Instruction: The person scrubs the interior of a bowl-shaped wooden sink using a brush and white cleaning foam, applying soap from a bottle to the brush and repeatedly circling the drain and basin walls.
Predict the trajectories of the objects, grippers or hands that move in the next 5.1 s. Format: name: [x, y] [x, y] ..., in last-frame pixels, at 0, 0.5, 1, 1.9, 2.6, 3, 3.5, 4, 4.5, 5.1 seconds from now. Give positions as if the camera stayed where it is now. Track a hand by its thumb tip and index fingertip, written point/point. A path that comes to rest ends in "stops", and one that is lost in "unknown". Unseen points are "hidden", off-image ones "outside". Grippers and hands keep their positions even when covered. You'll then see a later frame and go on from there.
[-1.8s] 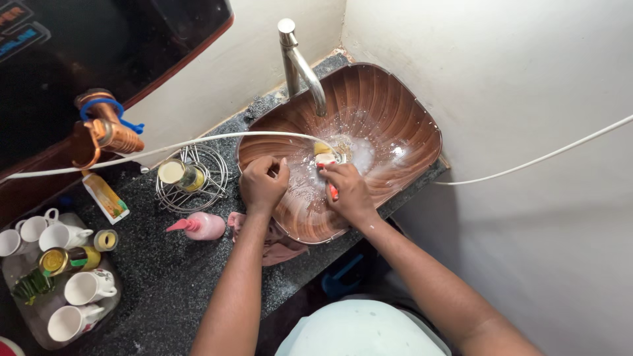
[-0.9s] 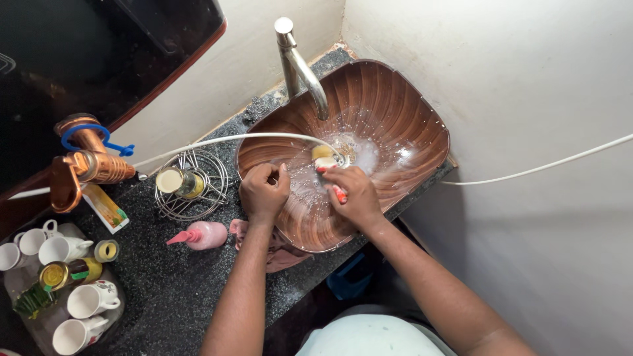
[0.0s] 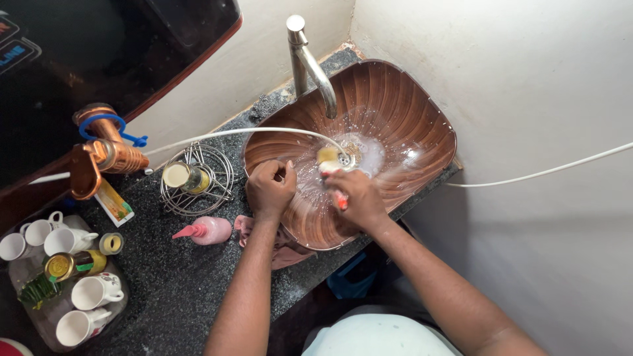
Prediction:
red-handled brush with yellow bristles: [332, 175] [339, 174] [337, 198] [353, 214] [403, 145] [367, 152] [358, 145] [367, 129] [350, 123] [349, 128]
right hand: [332, 194]/[328, 184] [344, 191]/[338, 179] [355, 208]/[348, 199] [373, 223]/[361, 214] [408, 153]/[408, 142] [374, 162]/[371, 152] [368, 153]/[367, 143] [369, 142]/[369, 133] [356, 133]/[354, 126] [356, 145]/[349, 138]

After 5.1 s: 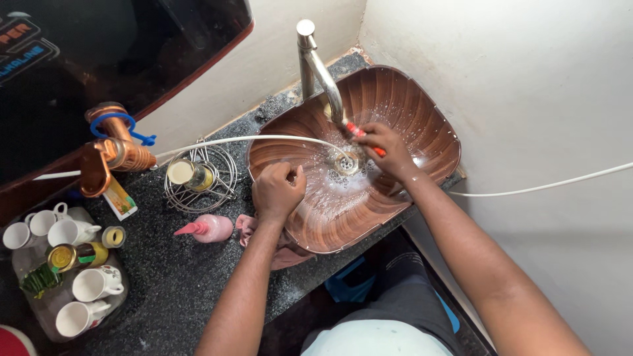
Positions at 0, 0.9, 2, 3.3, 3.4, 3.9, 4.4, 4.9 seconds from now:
red-handled brush with yellow bristles: [356, 132] [365, 117] [380, 109] [359, 130] [349, 133] [388, 112] [383, 147] [396, 160]
right hand: [362, 150]/[356, 142] [371, 137]/[366, 127] [382, 124]/[377, 116] [361, 146]/[355, 137] [360, 150]/[353, 142] [392, 125]/[388, 117] [400, 162]/[387, 155] [403, 175]/[394, 166]

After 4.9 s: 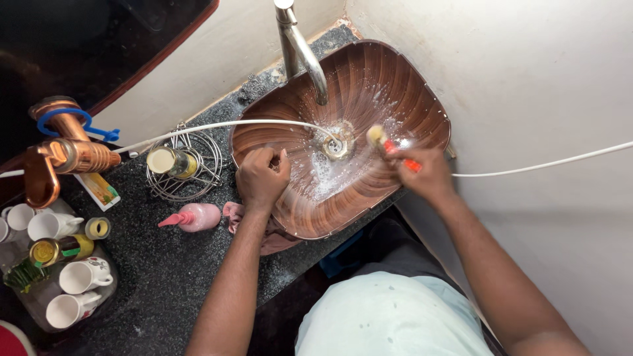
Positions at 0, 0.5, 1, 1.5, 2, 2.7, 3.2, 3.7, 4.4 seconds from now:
red-handled brush with yellow bristles: [391, 148] [359, 177] [394, 148] [427, 138] [386, 165] [383, 151] [371, 159] [335, 172] [334, 147]
right hand: [397, 165]/[389, 155] [368, 196]/[360, 188] [396, 167]/[392, 155] [415, 154]/[414, 146] [390, 156]/[390, 157] [380, 165]/[379, 160] [367, 177]/[365, 171] [346, 179]/[341, 172] [339, 169]/[337, 163]

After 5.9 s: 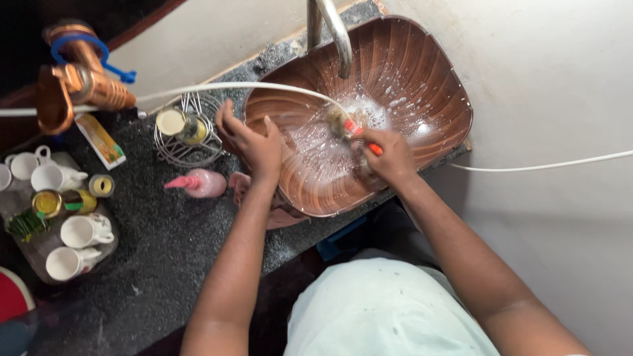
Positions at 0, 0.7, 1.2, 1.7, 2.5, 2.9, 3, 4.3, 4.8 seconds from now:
red-handled brush with yellow bristles: [354, 130] [341, 142] [345, 137] [348, 138] [350, 140] [348, 136] [350, 132] [357, 145] [354, 156]
left hand: [262, 117]/[225, 99] [269, 117]/[246, 77] [279, 122]/[251, 77] [275, 122]/[250, 78] [273, 120]/[250, 78] [274, 119]/[249, 78] [274, 118]/[248, 78] [279, 121]/[255, 83] [276, 121]/[251, 83]
right hand: [355, 154]/[348, 148] [346, 157]/[343, 149] [347, 158]/[348, 151] [353, 158]/[352, 151] [358, 160]/[354, 154] [350, 166]/[344, 158] [359, 156]/[351, 147] [359, 174]/[353, 165] [356, 174]/[353, 163]

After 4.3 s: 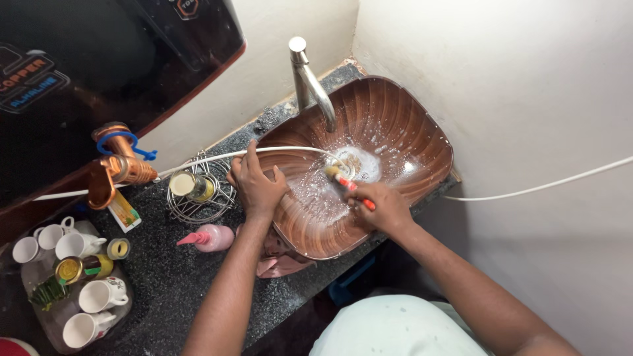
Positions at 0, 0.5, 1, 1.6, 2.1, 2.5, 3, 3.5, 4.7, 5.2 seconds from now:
red-handled brush with yellow bristles: [348, 185] [346, 195] [346, 196] [343, 202] [344, 184] [323, 205] [327, 189] [330, 182] [325, 198] [343, 187]
right hand: [353, 211]/[347, 204] [350, 212]/[345, 202] [353, 220]/[351, 211] [347, 227]/[348, 213] [350, 204]/[346, 198] [337, 226]/[333, 220] [337, 207]/[334, 202] [338, 200]/[335, 197] [342, 209]/[332, 205] [352, 198]/[351, 194]

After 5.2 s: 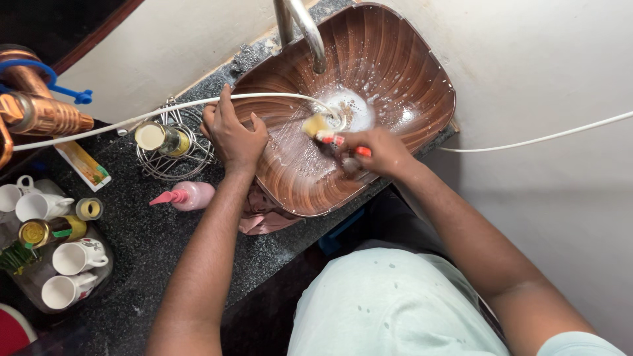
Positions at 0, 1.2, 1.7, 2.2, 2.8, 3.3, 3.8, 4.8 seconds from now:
red-handled brush with yellow bristles: [335, 139] [388, 113] [374, 118] [353, 108] [348, 95] [362, 57] [372, 49] [341, 74]
left hand: [251, 119]/[224, 87] [249, 116]/[224, 84] [252, 118]/[225, 86] [252, 113]/[233, 90] [257, 110]/[235, 100] stops
right hand: [345, 152]/[344, 147] [404, 126]/[396, 117] [382, 134]/[376, 126] [361, 121]/[355, 117] [352, 112]/[350, 107] [379, 67]/[373, 63] [381, 61]/[374, 58] [343, 96]/[340, 96]

